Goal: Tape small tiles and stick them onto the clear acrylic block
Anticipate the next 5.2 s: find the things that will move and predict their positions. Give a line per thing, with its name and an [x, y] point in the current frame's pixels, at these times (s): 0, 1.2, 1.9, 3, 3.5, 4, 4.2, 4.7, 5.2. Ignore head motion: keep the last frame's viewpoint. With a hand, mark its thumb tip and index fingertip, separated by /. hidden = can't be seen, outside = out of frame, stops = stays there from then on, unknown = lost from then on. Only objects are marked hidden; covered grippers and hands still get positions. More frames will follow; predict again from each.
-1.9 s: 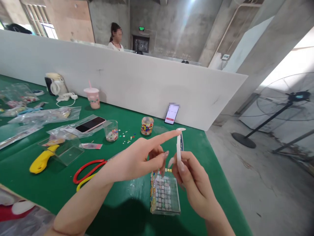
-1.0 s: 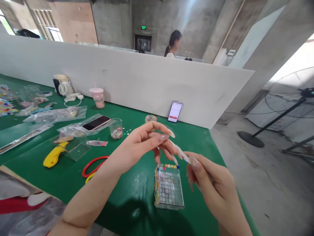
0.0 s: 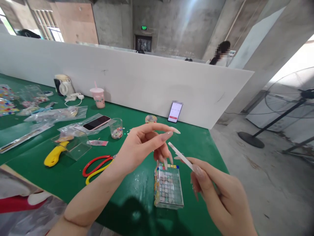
thin white tape roll: [184, 159] [193, 174] [192, 166] [193, 167] [191, 164] [199, 170] [197, 171] [196, 170] [195, 168]
small square tile: hidden [173, 169] [175, 168] [177, 169] [177, 170] stops
left hand: [172, 133]/[173, 137] [190, 184]/[179, 174] [192, 181]/[180, 169] [194, 183]/[179, 169] [199, 200]/[183, 181] [194, 187]/[178, 167] [196, 191]/[182, 171] [196, 193]/[184, 174] [190, 186]/[183, 170]
right hand: [192, 171]/[178, 165] [202, 178]/[183, 181] [199, 179]/[185, 186] [198, 177]/[186, 186] [196, 170]/[182, 175] [204, 177]/[188, 179] [201, 177]/[186, 186] [199, 177]/[185, 187] [198, 177]/[181, 180]

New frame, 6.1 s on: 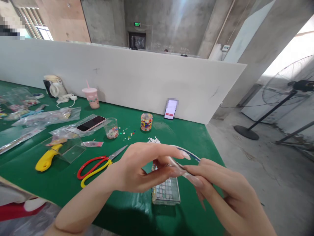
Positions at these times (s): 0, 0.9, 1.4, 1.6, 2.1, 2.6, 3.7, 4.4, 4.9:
thin white tape roll: [185, 161] [176, 151] [196, 142] [181, 142] [177, 160] stops
small square tile: hidden hidden hidden hidden hidden hidden [186, 165] [182, 168] [179, 168]
left hand: [176, 170]/[189, 161] [170, 141]/[168, 128] [110, 98]/[106, 95] [140, 113]/[143, 109] [172, 140]/[164, 131] [188, 170]/[176, 151] [181, 179]/[188, 174] [168, 175]/[170, 190] [166, 173]/[171, 184]
right hand: [191, 175]/[181, 183] [185, 160]/[170, 162] [204, 153]/[192, 156] [175, 143]/[177, 155] [177, 145]/[169, 136] [176, 182]/[169, 163] [209, 185]/[181, 151] [186, 189]/[176, 155] [182, 191]/[173, 154]

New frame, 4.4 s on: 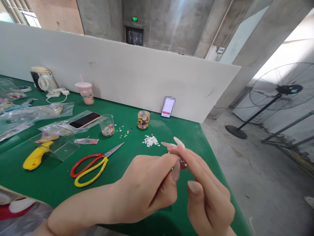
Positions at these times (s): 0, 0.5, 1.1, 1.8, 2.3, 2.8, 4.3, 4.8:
small square tile: [183, 162] [180, 162] [179, 165] hidden hidden hidden hidden [181, 174]
left hand: [168, 169]/[170, 184] [166, 167]/[171, 179] [166, 168]/[168, 188] [174, 168]/[173, 205] [182, 181]/[177, 202] [184, 193]/[178, 199] [169, 176]/[174, 190] [166, 183]/[168, 192]
right hand: [186, 182]/[178, 149] [183, 184]/[174, 149] [179, 179]/[175, 153] [182, 169]/[173, 160] [186, 180]/[174, 172] [185, 180]/[173, 170] [180, 168]/[171, 161] [183, 179]/[182, 190]

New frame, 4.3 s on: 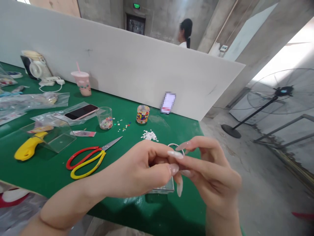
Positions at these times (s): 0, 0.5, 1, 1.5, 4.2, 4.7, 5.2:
small square tile: hidden [185, 169] [186, 166] hidden [179, 157] stops
left hand: [173, 171]/[177, 186] [168, 178]/[170, 187] [168, 174]/[171, 189] [168, 175]/[173, 189] [167, 164]/[166, 183] [167, 162]/[168, 179] [166, 162]/[163, 176]
right hand: [183, 164]/[177, 156] [188, 175]/[185, 185] [182, 162]/[182, 185] [190, 160]/[179, 157] [172, 195]/[173, 130] [176, 162]/[163, 134] unknown

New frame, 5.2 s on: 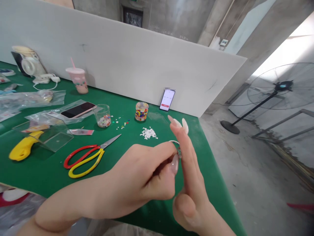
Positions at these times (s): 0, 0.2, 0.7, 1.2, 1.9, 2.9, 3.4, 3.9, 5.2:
left hand: [165, 160]/[162, 175] [162, 162]/[158, 176] [167, 162]/[165, 180] [167, 167]/[164, 180] [173, 166]/[163, 175] [180, 154]/[175, 170] [178, 153]/[161, 165] [183, 174]/[155, 177] [183, 183]/[157, 186]

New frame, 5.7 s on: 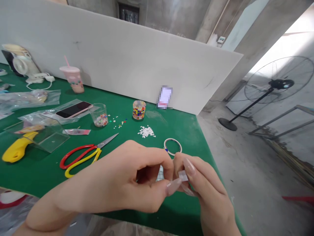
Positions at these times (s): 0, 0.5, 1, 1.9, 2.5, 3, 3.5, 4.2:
small square tile: [183, 176] [182, 175] [183, 175] [181, 173] [178, 175] stops
left hand: [164, 182]/[160, 190] [163, 180]/[163, 188] [166, 183]/[163, 187] [164, 184]/[161, 188] [163, 180]/[155, 185] [164, 186]/[153, 186] [154, 185]/[152, 187] [162, 186]/[153, 186]
right hand: [180, 159]/[187, 188] [180, 159]/[187, 187] [180, 158]/[183, 187] [177, 154]/[183, 185] [177, 159]/[183, 188] [171, 154]/[180, 191] [175, 162]/[175, 198] [177, 159]/[178, 188]

